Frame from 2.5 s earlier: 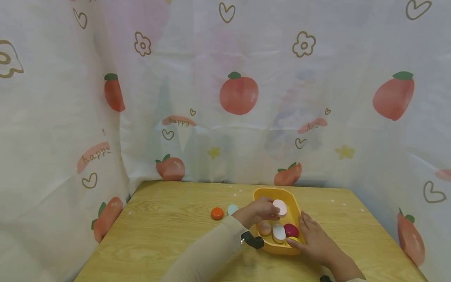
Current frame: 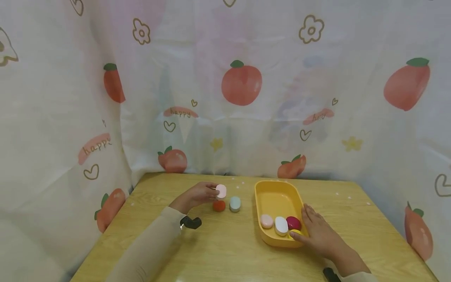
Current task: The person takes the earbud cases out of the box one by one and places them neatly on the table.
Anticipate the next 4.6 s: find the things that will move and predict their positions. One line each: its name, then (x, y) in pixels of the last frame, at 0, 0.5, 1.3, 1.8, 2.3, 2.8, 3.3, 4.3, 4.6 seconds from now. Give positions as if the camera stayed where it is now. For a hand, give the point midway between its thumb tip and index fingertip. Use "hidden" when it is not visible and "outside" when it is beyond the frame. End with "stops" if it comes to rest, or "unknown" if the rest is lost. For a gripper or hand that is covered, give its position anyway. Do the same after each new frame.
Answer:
pale pink oblong earbud case: (221, 191) (210, 195) (204, 201) stops
left hand: (229, 190) (220, 193) (212, 198) (213, 199) (210, 200) (211, 201) (211, 201) (208, 197) (209, 190)

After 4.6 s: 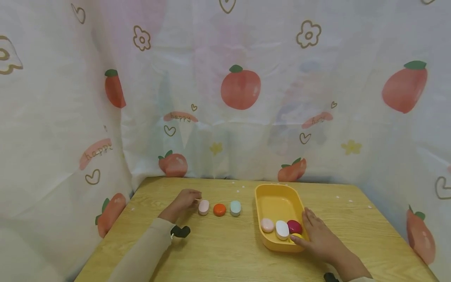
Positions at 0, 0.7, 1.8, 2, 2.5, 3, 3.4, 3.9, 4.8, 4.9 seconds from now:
left hand: (209, 194) (234, 191) (266, 191) (271, 191) (286, 203) (291, 213) (292, 215) (296, 223) (295, 228) (295, 229)

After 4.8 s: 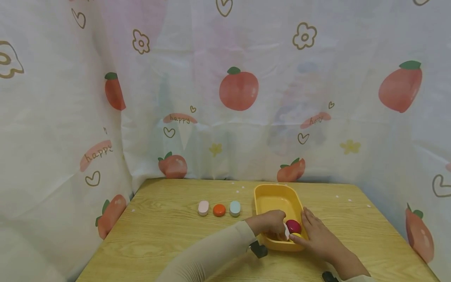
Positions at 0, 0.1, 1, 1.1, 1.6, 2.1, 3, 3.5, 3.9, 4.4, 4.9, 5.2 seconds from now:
white oblong earbud case: (286, 231) (286, 231) (287, 227) (288, 225) (286, 216) (278, 208) (247, 197) (233, 197) (222, 197) (206, 198) (194, 201) (192, 202)
left hand: (294, 228) (294, 229) (295, 228) (296, 226) (294, 210) (286, 204) (255, 192) (242, 193) (231, 193) (215, 194) (204, 197) (201, 199)

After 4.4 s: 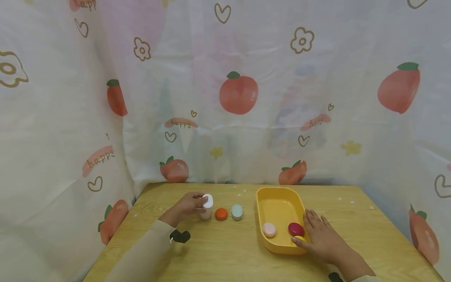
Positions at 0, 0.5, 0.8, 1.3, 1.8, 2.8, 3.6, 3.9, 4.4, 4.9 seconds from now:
white oblong earbud case: (207, 201) (196, 204) (194, 206) (191, 208) stops
left hand: (216, 197) (205, 200) (203, 202) (200, 204) (200, 205) (199, 207) (211, 197) (223, 198) (240, 197) (255, 193)

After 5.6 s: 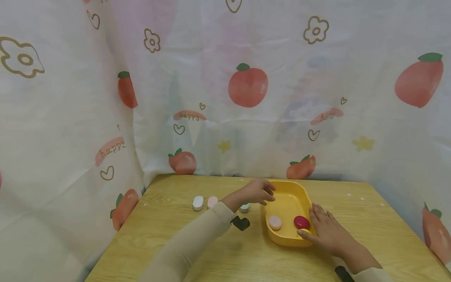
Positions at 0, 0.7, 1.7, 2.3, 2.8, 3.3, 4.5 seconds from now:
round pink earbud case: (275, 222) (275, 222) hidden hidden (291, 228) (293, 219) (286, 208)
left hand: (283, 195) (298, 206) (295, 219) (296, 225) (299, 226) (303, 218) (298, 205)

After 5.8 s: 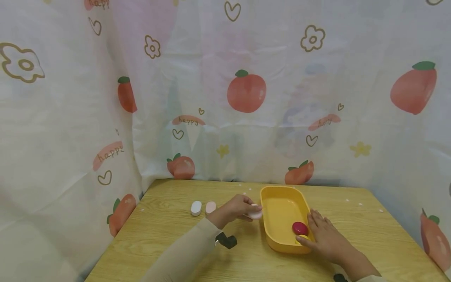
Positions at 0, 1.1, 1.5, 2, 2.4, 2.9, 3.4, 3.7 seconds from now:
round pink earbud case: (254, 211) (243, 223) (243, 231) stops
left hand: (267, 209) (252, 222) (253, 228) (252, 231) (251, 230) (250, 231) (252, 222) (262, 214)

